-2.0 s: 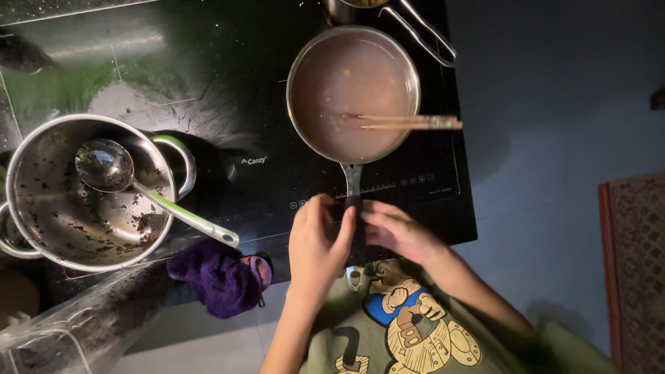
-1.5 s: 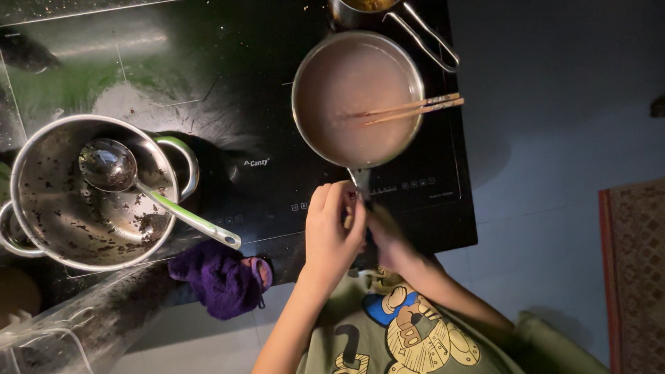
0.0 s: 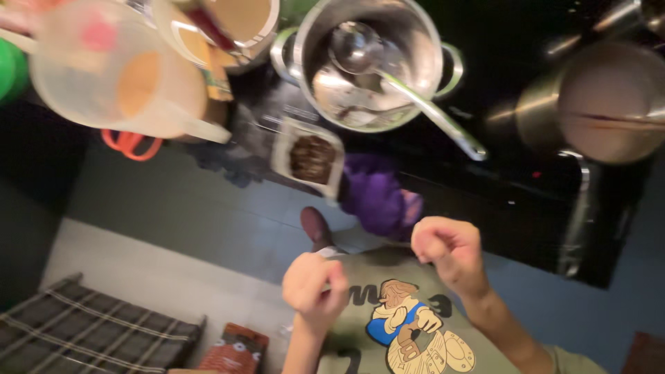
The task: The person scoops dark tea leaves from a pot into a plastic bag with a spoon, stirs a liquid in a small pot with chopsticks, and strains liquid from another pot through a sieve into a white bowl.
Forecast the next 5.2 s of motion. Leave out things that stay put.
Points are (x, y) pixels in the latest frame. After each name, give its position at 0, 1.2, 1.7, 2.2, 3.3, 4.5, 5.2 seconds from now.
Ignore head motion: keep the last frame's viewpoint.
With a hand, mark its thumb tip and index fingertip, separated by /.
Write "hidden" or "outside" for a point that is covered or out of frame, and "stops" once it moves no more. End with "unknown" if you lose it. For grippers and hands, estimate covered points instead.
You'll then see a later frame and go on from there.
long steel ladle: (395, 83) (333, 86) (317, 99) (327, 90) (360, 141) (338, 134) (327, 135)
left hand: (338, 261)/(339, 267) (202, 105)/(227, 78) (215, 94)/(227, 65) (219, 98)/(230, 70) (240, 100)/(238, 87) (244, 101)/(240, 100) (245, 102)/(241, 103)
right hand: (422, 239)/(424, 254) (354, 113)/(345, 105) (326, 146)/(308, 126) (336, 145)/(322, 122) (414, 174)/(393, 162) (379, 135)/(373, 161) (373, 152)/(363, 165)

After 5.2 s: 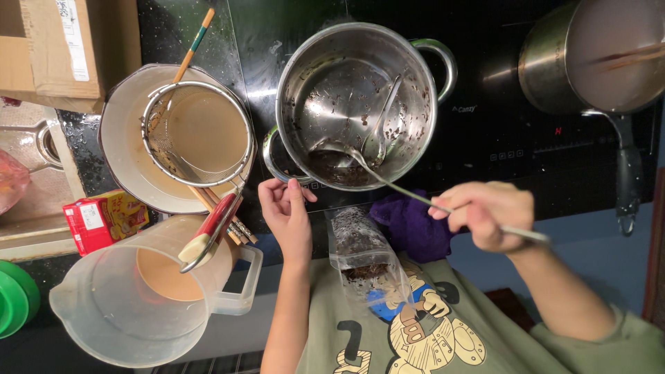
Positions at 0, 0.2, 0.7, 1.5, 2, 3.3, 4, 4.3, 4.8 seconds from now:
long steel ladle: (400, 189) (416, 174) (422, 151) (385, 172) (424, 138) (372, 141) (372, 128) stops
clear plastic bag of tea leaves: (367, 262) (367, 262) (367, 262) (367, 262) (367, 262) (367, 262) (367, 262) (367, 262) (358, 247)
left hand: (294, 182)/(289, 183) (294, 183)/(288, 185) (293, 176)/(288, 176) (293, 175)/(290, 172) (280, 182)/(299, 187) (292, 216)/(305, 206) (299, 224)/(316, 213) (305, 233)/(311, 213) (382, 265)/(319, 199)
right hand: (472, 202)/(451, 205) (521, 154)/(489, 200) (555, 131)/(528, 170) (463, 182)/(434, 207) (559, 133)/(523, 170) (412, 194)/(413, 175) (447, 167)/(457, 143) (432, 193)/(435, 175) (350, 269)/(358, 196)

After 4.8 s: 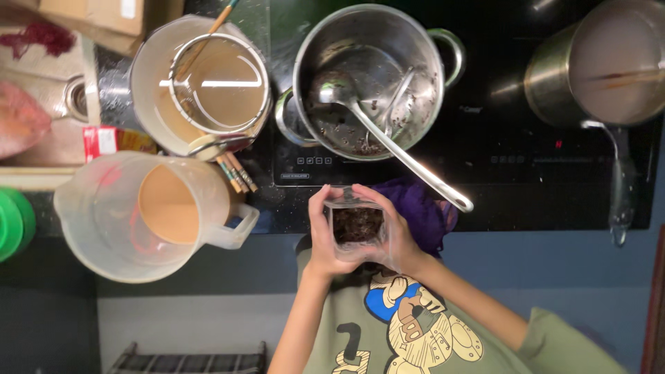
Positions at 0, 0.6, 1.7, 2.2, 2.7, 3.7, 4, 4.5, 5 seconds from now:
clear plastic bag of tea leaves: (357, 225) (384, 260) (462, 215) (554, 194) stops
mesh strainer with red handle: (217, 83) (217, 83) (217, 83) (217, 83) (217, 83) (212, 71) (212, 81) (201, 64) (196, 67)
left hand: (381, 255)/(327, 186) (402, 307)/(351, 234) (500, 247)/(442, 192) (435, 242)/(410, 236) (364, 230)/(357, 223) (62, 265)/(65, 255) (64, 250)/(70, 240) (56, 243)/(68, 238) (53, 236)/(69, 229)
right hand: (350, 256)/(364, 188) (374, 287)/(401, 214) (455, 227)/(512, 181) (479, 251)/(500, 250) (383, 203)/(386, 176) (259, 130)/(241, 107) (267, 134)/(248, 113) (274, 136)/(259, 121) (269, 130)/(259, 112)

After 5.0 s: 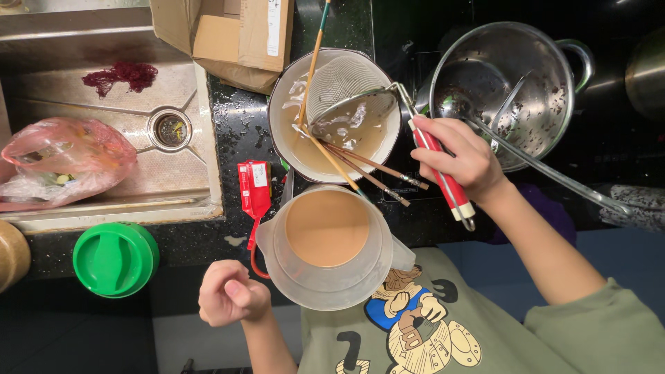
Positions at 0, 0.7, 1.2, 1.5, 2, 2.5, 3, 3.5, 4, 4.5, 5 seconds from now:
mesh strainer with red handle: (351, 102) (360, 112) (359, 107) (358, 113) (366, 113) stops
bunch of three wooden chopsticks: (359, 166) (359, 166) (359, 166) (359, 166) (359, 166) (365, 184) (390, 197) (407, 190) (523, 142) (501, 119) (553, 101)
left hand: (227, 278)/(229, 266) (222, 268)/(228, 254) (222, 267)/(230, 254) (224, 259)/(237, 249) (238, 231)/(256, 231) (236, 233)/(253, 232) (234, 237)/(252, 235) (301, 303)/(290, 283) (551, 336)/(565, 320) (539, 265)/(539, 260) (525, 286)/(519, 271)
right hand: (419, 164)/(418, 149) (430, 125)/(434, 122) (425, 148)/(429, 135) (425, 147)/(439, 119) (426, 189)/(417, 190) (394, 221)/(388, 217) (439, 235)/(443, 253) (468, 245)/(472, 264) (572, 225)/(560, 246) (564, 187)/(534, 187) (508, 199)/(497, 189)

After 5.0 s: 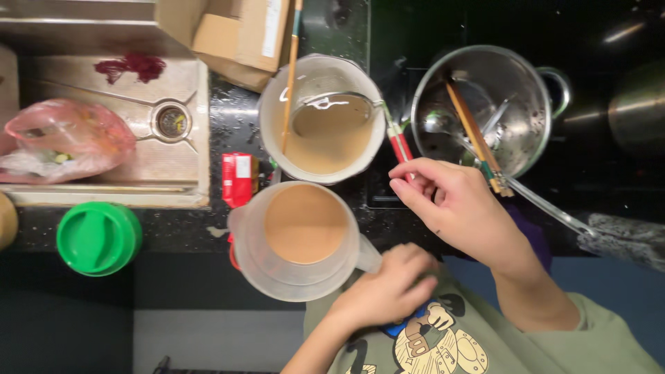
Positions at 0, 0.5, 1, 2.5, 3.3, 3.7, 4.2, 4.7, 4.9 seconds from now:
translucent plastic pitcher: (298, 237) (306, 221) (303, 217) (91, 226) (131, 132) (122, 115) (110, 114) (117, 116) (123, 117)
left hand: (428, 278)/(427, 264) (266, 308)/(280, 300) (236, 260)/(253, 186) outside/(64, 172) (48, 119)/(137, 72) (48, 95)/(130, 61) (40, 101)/(94, 65) (47, 109)/(96, 72) (50, 106)/(99, 72)
right hand: (403, 190)/(399, 182) (357, 243)/(361, 233) (375, 231)/(378, 248) (201, 255)/(207, 273) (177, 194)/(172, 212) (160, 180)/(154, 191) (148, 177)/(145, 184) (156, 178)/(153, 187) (162, 177)/(158, 193)

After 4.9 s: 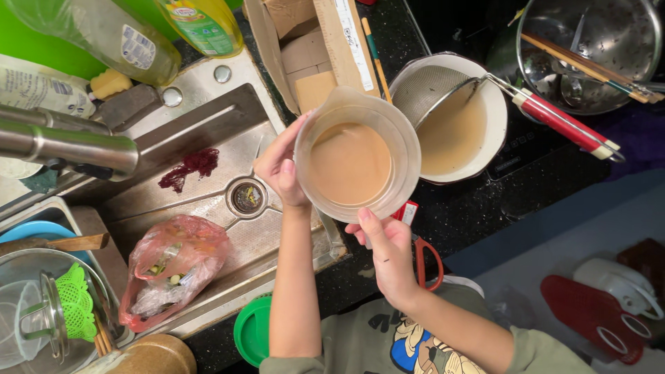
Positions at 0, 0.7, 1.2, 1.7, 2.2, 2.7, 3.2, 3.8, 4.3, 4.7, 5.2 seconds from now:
mesh strainer with red handle: (436, 96) (436, 96) (436, 96) (436, 96) (436, 96) (436, 96) (436, 96) (435, 89) (425, 78) (422, 93) (426, 118)
single wooden chopstick with green band: (376, 62) (376, 62) (376, 62) (402, 107) (476, 97) outside (615, 79) stops
translucent plastic pitcher: (356, 157) (410, 101) stops
left hand: (288, 158)/(300, 117) (415, 323)/(424, 290) (468, 188)/(468, 191) (478, 200)/(479, 205) (497, 199)/(498, 205) (530, 183)/(530, 192) (475, 183)/(482, 193) (441, 170)/(429, 164) (437, 169)/(425, 162) (431, 167)/(424, 161) (429, 165)/(421, 159)
right hand: (367, 212)/(356, 229) (525, 195)/(515, 174) (479, 100)/(480, 83) (419, 61)/(426, 63) (543, 66)/(542, 64) outside (621, 186)/(632, 136) (550, 152)/(563, 111) (517, 150)/(538, 116) (519, 163)/(536, 126) (540, 170)/(518, 135)

